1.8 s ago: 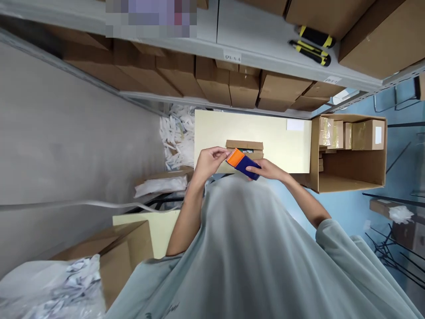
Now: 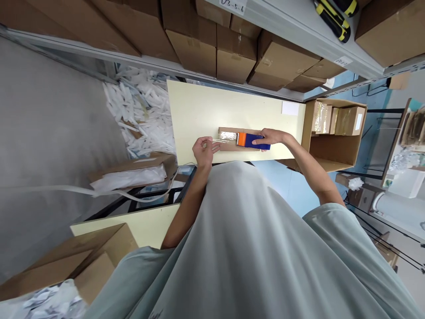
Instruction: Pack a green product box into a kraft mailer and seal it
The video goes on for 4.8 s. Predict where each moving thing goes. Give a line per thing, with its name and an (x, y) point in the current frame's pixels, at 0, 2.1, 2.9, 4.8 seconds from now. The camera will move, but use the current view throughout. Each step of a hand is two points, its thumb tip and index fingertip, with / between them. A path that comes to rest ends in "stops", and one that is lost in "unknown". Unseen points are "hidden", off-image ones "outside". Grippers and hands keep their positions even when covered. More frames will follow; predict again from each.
blue and orange tape dispenser: (253, 141) (267, 140) outside outside
kraft mailer box: (238, 139) (240, 138) (253, 138) (232, 121)
left hand: (212, 137)/(209, 139) (246, 146)/(221, 123) (289, 19)/outside (214, 124)/(213, 110)
right hand: (248, 147)/(257, 147) (269, 144)/(269, 146) outside (247, 127)/(252, 118)

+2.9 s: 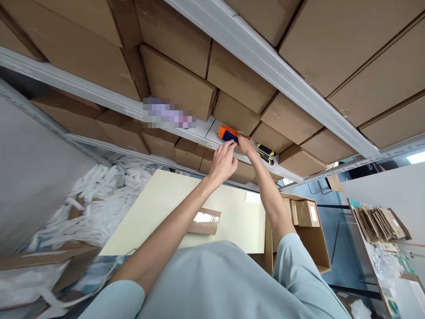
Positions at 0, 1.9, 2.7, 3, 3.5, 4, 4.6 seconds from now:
blue and orange tape dispenser: (229, 135) (234, 138) (227, 134) (222, 190) (230, 217) (231, 224) (246, 233)
kraft mailer box: (204, 222) (197, 208) (196, 204) stops
left hand: (234, 158)/(238, 145) (179, 210)/(184, 198) (212, 182)/(215, 174) (219, 211)/(216, 207) (218, 223)/(216, 212) (225, 223)/(223, 224) (191, 239)/(190, 242)
right hand: (236, 143)/(234, 140) (210, 214)/(218, 206) (230, 146)/(232, 142) (223, 206)/(223, 201) (230, 231)/(225, 225) (236, 237)/(236, 232) (248, 240)/(252, 237)

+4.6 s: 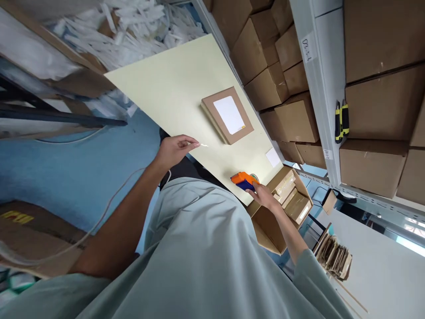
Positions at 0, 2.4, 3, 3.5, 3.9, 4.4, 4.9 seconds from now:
blue and orange tape dispenser: (245, 182) (239, 149) (228, 159) (218, 162) (235, 166) (241, 153) (224, 162)
kraft mailer box: (227, 116) (229, 115) (224, 116) (217, 117) (213, 127) (211, 126) (209, 118)
left hand: (202, 142)/(198, 143) (217, 115)/(215, 99) (253, 122)/(240, 101) (242, 129)/(239, 105) (233, 140)/(238, 118) (222, 149)/(237, 130) (225, 144)/(229, 136)
right hand: (245, 188)/(249, 189) (242, 156)/(243, 154) (234, 167)/(232, 165) (222, 172)/(225, 168) (238, 175)/(240, 172) (243, 162)/(245, 159) (228, 171)/(227, 168)

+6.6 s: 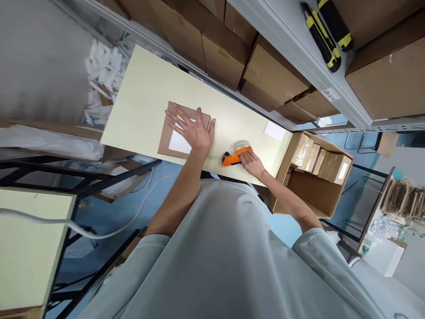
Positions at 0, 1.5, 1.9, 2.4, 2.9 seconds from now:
blue and orange tape dispenser: (238, 154) (242, 130) (240, 141) (253, 140) (246, 139)
kraft mailer box: (184, 132) (176, 143) (184, 142) (189, 141) (191, 141)
left hand: (215, 120)/(199, 106) (214, 144)/(209, 130) (215, 149)/(219, 137) (211, 164)/(221, 162) (212, 128)/(205, 116)
right hand: (244, 159)/(239, 156) (243, 138)/(247, 135) (242, 147)/(244, 145) (254, 147)/(257, 144) (250, 145)/(251, 144)

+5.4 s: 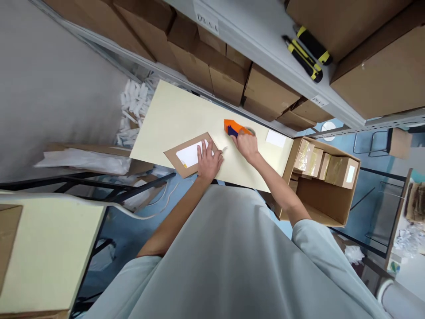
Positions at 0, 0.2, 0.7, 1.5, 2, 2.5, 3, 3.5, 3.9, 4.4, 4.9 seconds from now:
blue and orange tape dispenser: (237, 130) (238, 134) (273, 51) outside (256, 11) stops
kraft mailer box: (193, 155) (188, 155) (184, 152) (184, 152) (192, 154) (194, 153) (217, 145) (217, 144) (230, 140) stops
left hand: (223, 158)/(222, 154) (228, 146)/(227, 139) (272, 82)/(282, 64) (206, 122)/(206, 110) (214, 160)/(216, 149) (180, 158)/(176, 155) (204, 148)/(197, 141) (212, 141)/(204, 138) (208, 146)/(212, 135) (221, 137)/(226, 125) (264, 144)/(265, 135)
right hand: (232, 134)/(239, 135) (235, 138)/(244, 139) (276, 77)/(274, 74) (256, 36)/(263, 3) (219, 157)/(221, 154) (217, 162)/(222, 150) (226, 148)/(238, 148) (229, 148)/(235, 149) (235, 158)/(242, 152) (270, 151)/(269, 147) (278, 147)/(277, 147)

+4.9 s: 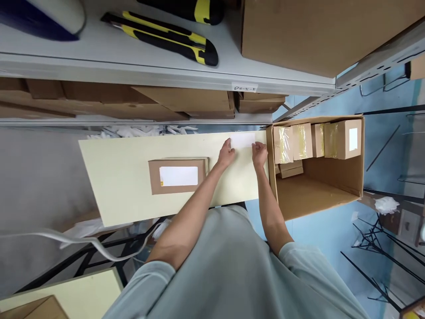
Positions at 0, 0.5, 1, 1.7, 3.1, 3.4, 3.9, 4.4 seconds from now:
white shipping label: (242, 140) (243, 140) (225, 143) (166, 213) outside outside (23, 257) (59, 253)
left hand: (235, 149)/(232, 136) (232, 140)/(230, 142) (217, 141)/(215, 146) (155, 190)/(167, 189) outside outside unknown
right hand: (253, 143)/(254, 143) (236, 149)/(233, 148) (236, 144)/(233, 135) (172, 210)/(195, 202) outside/(81, 222) outside (24, 280)/(77, 261) (60, 275)/(99, 258)

